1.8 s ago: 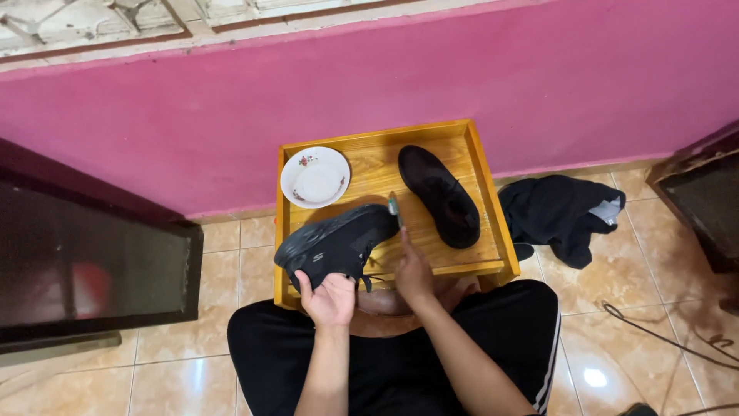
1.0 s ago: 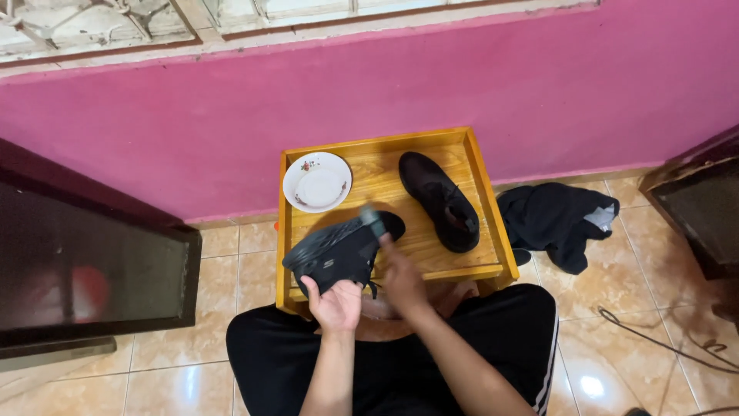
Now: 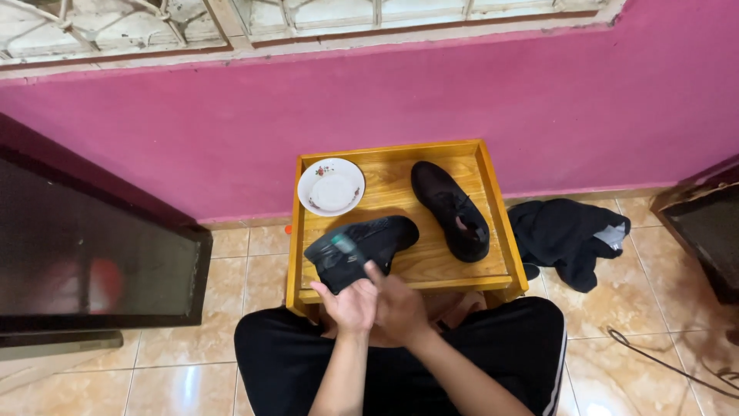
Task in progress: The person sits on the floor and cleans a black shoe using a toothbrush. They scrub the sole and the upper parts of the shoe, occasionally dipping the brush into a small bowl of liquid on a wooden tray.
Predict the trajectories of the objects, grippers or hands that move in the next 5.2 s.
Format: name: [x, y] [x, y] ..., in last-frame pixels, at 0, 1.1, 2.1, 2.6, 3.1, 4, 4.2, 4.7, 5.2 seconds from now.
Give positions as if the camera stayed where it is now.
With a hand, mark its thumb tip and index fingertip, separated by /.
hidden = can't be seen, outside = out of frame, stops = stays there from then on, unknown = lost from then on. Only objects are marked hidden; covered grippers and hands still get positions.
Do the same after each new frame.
black lace-up shoe: [359, 248] [354, 252] [358, 259] [358, 259] [356, 244] [369, 240] [369, 245] [369, 250] [384, 248]
green-headed toothbrush: [365, 263] [398, 269] [416, 236] [417, 241] [371, 269] [404, 244] [410, 246] [403, 249] [432, 221]
left hand: [311, 287]/[351, 253] [299, 284]/[345, 259] [305, 284]/[342, 258] [309, 283]/[340, 257] [284, 253]/[343, 246] [307, 254]/[362, 225] [310, 256]/[363, 230] [307, 259]/[372, 235] [324, 264]/[390, 236]
right hand: [383, 295]/[374, 266] [410, 300]/[395, 275] [415, 269]/[411, 238] [410, 276]/[404, 246] [409, 274]/[384, 271] [415, 279]/[406, 251] [420, 285]/[409, 254] [424, 280]/[408, 255] [448, 255]/[428, 236]

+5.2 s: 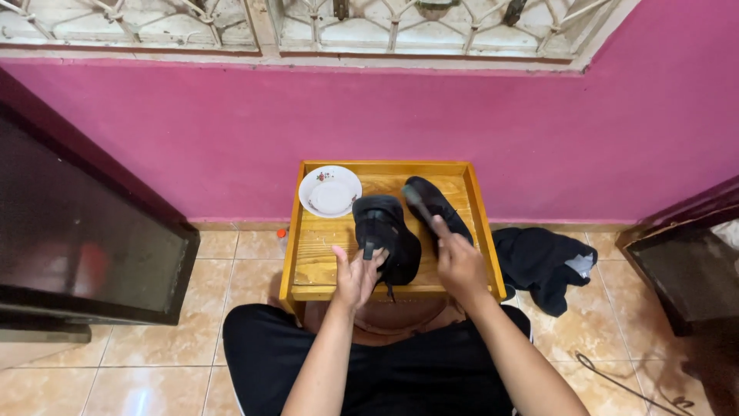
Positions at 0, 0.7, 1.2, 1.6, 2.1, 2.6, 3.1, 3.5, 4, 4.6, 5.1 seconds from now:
black lace-up shoe: [385, 237] [367, 241] [357, 252] [362, 254] [373, 252] [380, 248] [385, 245] [375, 247] [365, 246] [358, 249] [367, 258]
green-headed toothbrush: [428, 216] [401, 274] [402, 267] [418, 264] [388, 255] [413, 246] [456, 238] [435, 266] [417, 291] [413, 258] [446, 221]
left hand: [329, 246]/[390, 228] [331, 267]/[372, 244] [330, 264]/[355, 246] [346, 267]/[365, 258] [341, 269]/[370, 262] [343, 260]/[373, 249] [390, 236]/[378, 232] [385, 243]/[373, 251] [372, 233]/[356, 242] [361, 230]/[346, 235] [364, 251]/[350, 248]
right hand: [440, 248]/[424, 229] [407, 306]/[409, 276] [408, 297]/[407, 268] [415, 295]/[419, 270] [403, 288]/[398, 261] [416, 285]/[417, 256] [462, 273]/[460, 246] [463, 284]/[448, 262] [450, 305]/[425, 293] [454, 277]/[423, 263] [473, 256]/[454, 246]

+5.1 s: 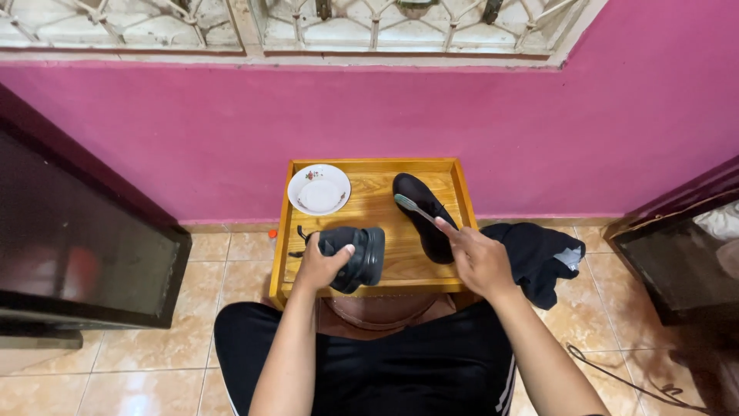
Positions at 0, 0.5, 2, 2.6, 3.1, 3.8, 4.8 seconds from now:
black lace-up shoe: [352, 255] [363, 259] [343, 253] [340, 261] stops
green-headed toothbrush: [428, 216] [391, 264] [423, 259] [417, 268] [412, 269] [417, 268] [384, 262]
left hand: [350, 248]/[336, 246] [345, 250]/[351, 242] [301, 254]/[306, 254] [348, 263]/[311, 257] [340, 266]/[316, 252] [336, 262]/[314, 252] [342, 278]/[322, 274]
right hand: [455, 250]/[436, 240] [424, 289]/[408, 262] [424, 297]/[419, 266] [423, 300]/[421, 271] [416, 302]/[413, 271] [421, 301]/[419, 270] [387, 292]/[384, 263]

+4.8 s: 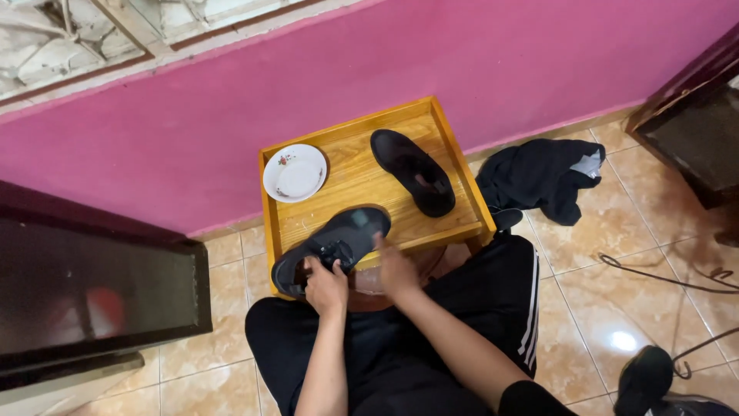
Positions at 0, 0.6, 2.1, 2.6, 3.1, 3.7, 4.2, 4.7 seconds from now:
black lace-up shoe: [331, 247] [330, 251] [335, 239] [333, 238] [338, 246] [333, 246] [350, 243] [347, 239]
green-headed toothbrush: [374, 235] [417, 224] [347, 294] [349, 299] [355, 314] [374, 276] [413, 263] [413, 258]
left hand: [335, 262]/[315, 262] [336, 264]/[319, 264] [318, 257]/[314, 257] [315, 260]/[313, 255] [317, 273]/[311, 255] [324, 277]/[316, 262] [374, 239]/[369, 247] [368, 242]/[364, 244]
right hand: [385, 264]/[374, 235] [420, 259]/[413, 226] [374, 300]/[353, 286] [383, 310]/[362, 302] [387, 310]/[362, 305] [400, 295]/[379, 281] [440, 294]/[423, 271] [439, 291]/[419, 265]

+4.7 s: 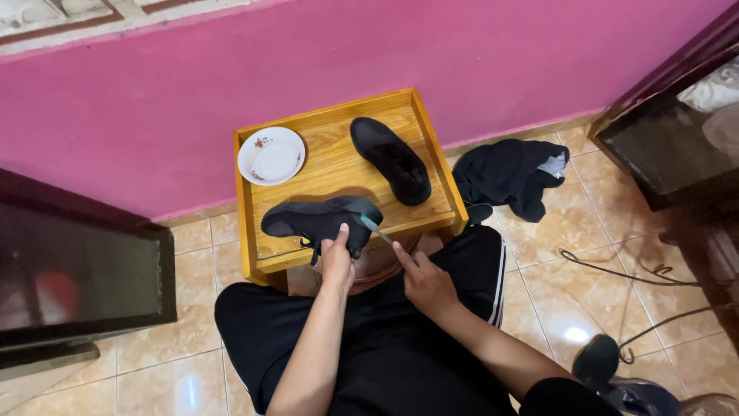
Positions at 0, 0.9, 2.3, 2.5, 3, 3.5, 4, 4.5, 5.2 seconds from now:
black lace-up shoe: [323, 222] [342, 198] [345, 203] [350, 204] [346, 192] stops
green-headed toothbrush: [388, 239] [433, 259] [433, 247] [420, 233] [372, 206] [375, 207] [402, 194] [396, 202] [373, 214]
left hand: [344, 225]/[340, 228] [348, 231]/[349, 223] [359, 260]/[350, 241] [364, 257]/[348, 246] [365, 241]/[349, 209] [366, 248]/[354, 229] [368, 232]/[347, 219] [333, 190]/[304, 195] [346, 225]/[315, 214]
right hand: [412, 271]/[394, 247] [450, 285]/[438, 260] [440, 270]/[435, 244] [433, 252]/[424, 230] [397, 220]/[381, 201] [399, 220]/[379, 205] [417, 218]/[406, 195] [409, 223]/[401, 203] [400, 236]/[383, 215]

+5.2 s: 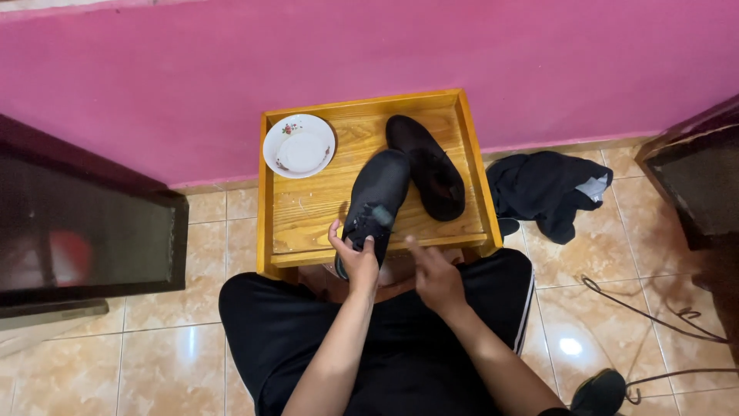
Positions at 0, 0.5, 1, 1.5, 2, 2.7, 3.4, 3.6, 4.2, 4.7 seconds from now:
black lace-up shoe: [373, 210] [374, 209] [365, 214] [307, 240] [324, 255] [307, 276] [325, 275] [327, 274] [321, 283] [323, 292]
green-headed toothbrush: [402, 233] [436, 224] [440, 254] [381, 284] [383, 267] [400, 247] [347, 299] [369, 267] [354, 279] [370, 249]
left hand: [370, 240]/[339, 224] [376, 243]/[345, 209] [348, 240]/[347, 204] [276, 272]/[270, 237] [288, 280]/[290, 242] [269, 293]/[286, 267] [285, 298]/[298, 259] [287, 296]/[297, 255] [287, 305]/[299, 258] [283, 317]/[301, 265]
right hand: [427, 261]/[413, 236] [446, 256]/[441, 232] [449, 274]/[445, 251] [401, 312]/[389, 293] [406, 291]/[382, 276] [413, 277]/[399, 257] [388, 297]/[364, 279] [401, 286]/[379, 269] [393, 284]/[374, 270] [395, 270]/[381, 254]

